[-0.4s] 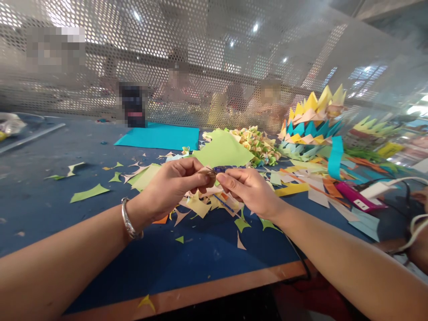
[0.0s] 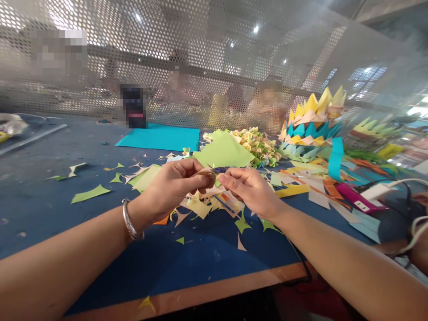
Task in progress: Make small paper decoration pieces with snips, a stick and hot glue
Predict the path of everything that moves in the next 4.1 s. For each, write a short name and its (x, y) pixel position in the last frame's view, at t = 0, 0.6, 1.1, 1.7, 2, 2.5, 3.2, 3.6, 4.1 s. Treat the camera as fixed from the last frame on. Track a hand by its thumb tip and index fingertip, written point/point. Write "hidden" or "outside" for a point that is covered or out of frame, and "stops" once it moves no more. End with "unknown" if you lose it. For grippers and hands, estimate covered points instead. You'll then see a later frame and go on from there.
small brown cardboard disc: (208, 176) (211, 176) (207, 171) (209, 174) (208, 175) (209, 175) (208, 174) (206, 174) (212, 184)
left hand: (213, 179)/(207, 182) (218, 177)/(213, 184) (210, 167)/(208, 170) (217, 174)/(215, 181) (217, 174)/(217, 181) (216, 175)/(216, 181) (215, 177)/(216, 184) (216, 180)/(215, 187) (222, 191)/(216, 201)
right hand: (218, 178)/(233, 193) (218, 179)/(223, 184) (224, 172)/(227, 190) (223, 173)/(229, 192) (223, 173)/(229, 193) (223, 172)/(230, 193) (223, 173)/(233, 193) (224, 171)/(231, 191) (216, 182)/(222, 186)

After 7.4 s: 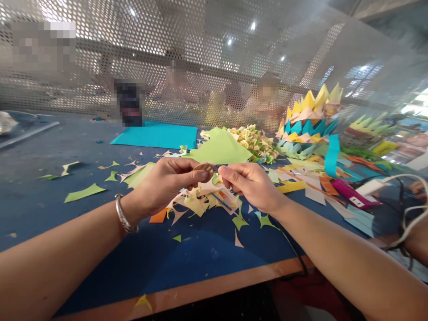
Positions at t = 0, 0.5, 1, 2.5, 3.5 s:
small brown cardboard disc: (205, 170) (203, 173) (200, 176) (193, 216) (193, 216)
left hand: (208, 176)/(207, 181) (208, 178)/(204, 186) (207, 183)/(204, 189) (191, 189)/(184, 197) (188, 179)/(185, 179)
right hand: (220, 171)/(232, 190) (218, 173)/(235, 192) (215, 178)/(232, 195) (218, 173)/(235, 188) (214, 178)/(226, 189)

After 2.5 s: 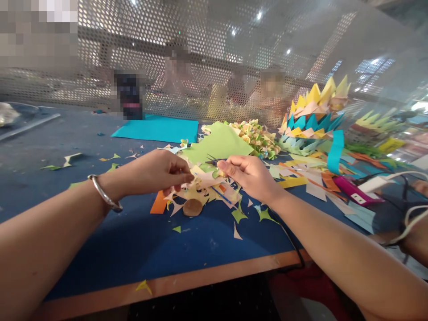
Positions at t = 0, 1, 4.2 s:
pale yellow paper piece: (193, 193) (193, 193) (196, 182)
left hand: (191, 182)/(184, 190) (188, 172)/(185, 172) (203, 157)/(214, 171)
right hand: (218, 166)/(235, 181) (214, 171)/(226, 182) (214, 169)/(222, 174)

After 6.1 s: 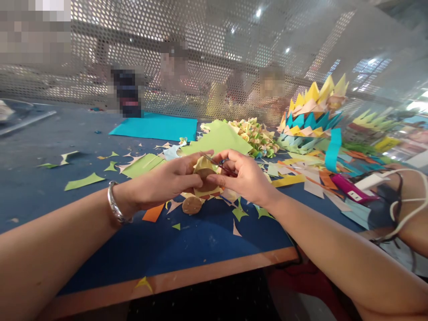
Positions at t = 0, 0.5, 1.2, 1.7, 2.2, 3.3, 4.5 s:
small metal thread snips: (224, 168) (222, 165) (227, 157) (220, 169) (224, 160) (223, 163) (223, 167)
large brown cardboard disc: (207, 181) (207, 179) (211, 171) (207, 172) (210, 171) (208, 166) (206, 166)
pale yellow paper piece: (204, 166) (202, 163) (207, 156) (201, 164) (207, 154) (200, 153) (204, 149)
right hand: (206, 180)/(212, 167) (208, 178)/(216, 175) (213, 168)/(224, 169) (206, 183)/(209, 163) (212, 168)/(219, 164) (209, 175)/(213, 158) (206, 185)/(210, 158)

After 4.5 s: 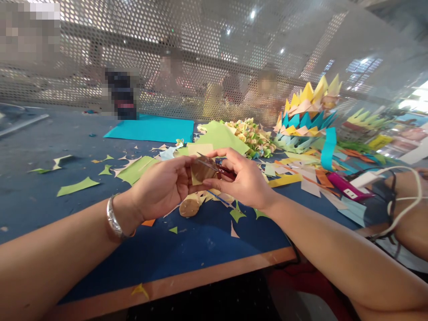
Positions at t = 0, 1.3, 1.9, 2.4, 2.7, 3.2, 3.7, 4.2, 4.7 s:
small metal thread snips: (219, 169) (224, 149) (216, 159) hidden hidden hidden (215, 159) stops
large brown cardboard disc: (203, 169) (202, 165) (201, 160) (202, 160) (203, 160) (202, 161) (201, 162) (200, 164) (198, 166)
pale yellow paper piece: (200, 151) (201, 148) (195, 142) (196, 141) (198, 141) (199, 142) (202, 143) (204, 146) (206, 147)
left hand: (197, 160)/(217, 160) (211, 164)/(216, 162) (208, 160)/(204, 161) (211, 162)/(212, 157) (210, 162)/(212, 159) (207, 161)/(213, 159) (207, 162)/(212, 166) (208, 164)/(211, 167) (206, 165)/(204, 165)
right hand: (203, 187)/(206, 160) (222, 155)/(221, 167) (217, 160)/(226, 177) (219, 157)/(227, 177) (220, 157)/(228, 177) (218, 158)/(231, 178) (218, 160)/(232, 179) (217, 161)/(233, 180) (216, 162)/(235, 178)

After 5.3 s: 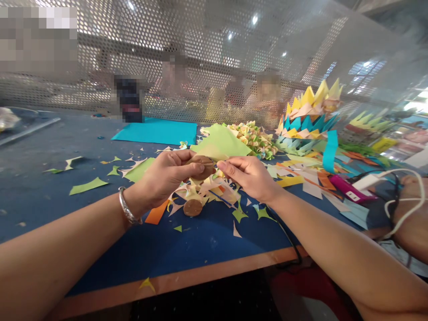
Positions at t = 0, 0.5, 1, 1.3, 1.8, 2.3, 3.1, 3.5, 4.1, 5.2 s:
small metal thread snips: (215, 163) (215, 165) (214, 165) (212, 165) (212, 166) (217, 165) (230, 159) (229, 160) (222, 157) (220, 162)
large brown cardboard disc: (201, 168) (203, 169) (201, 170) (200, 172) (200, 175) (200, 177) (210, 170) (209, 169) (205, 165) (204, 167)
pale yellow paper piece: (211, 152) (215, 155) (216, 156) (216, 158) (216, 159) (197, 169) (199, 163) (198, 163) hidden hidden
left hand: (209, 168)/(207, 168) (210, 171)/(210, 169) (210, 173)/(213, 171) (209, 176)/(214, 174) (209, 180)/(210, 180) (208, 182)/(209, 182) (220, 180)/(218, 177) (217, 176)/(220, 175) (214, 171)/(218, 167) (212, 175)/(218, 174)
right hand: (217, 165)/(237, 181) (216, 166)/(238, 181) (216, 167)/(238, 182) (215, 170)/(238, 183) (215, 174)/(239, 185) (215, 172)/(234, 183) (218, 167)/(227, 174) (217, 168)/(225, 173) (223, 163)/(228, 177) (218, 169)/(238, 183)

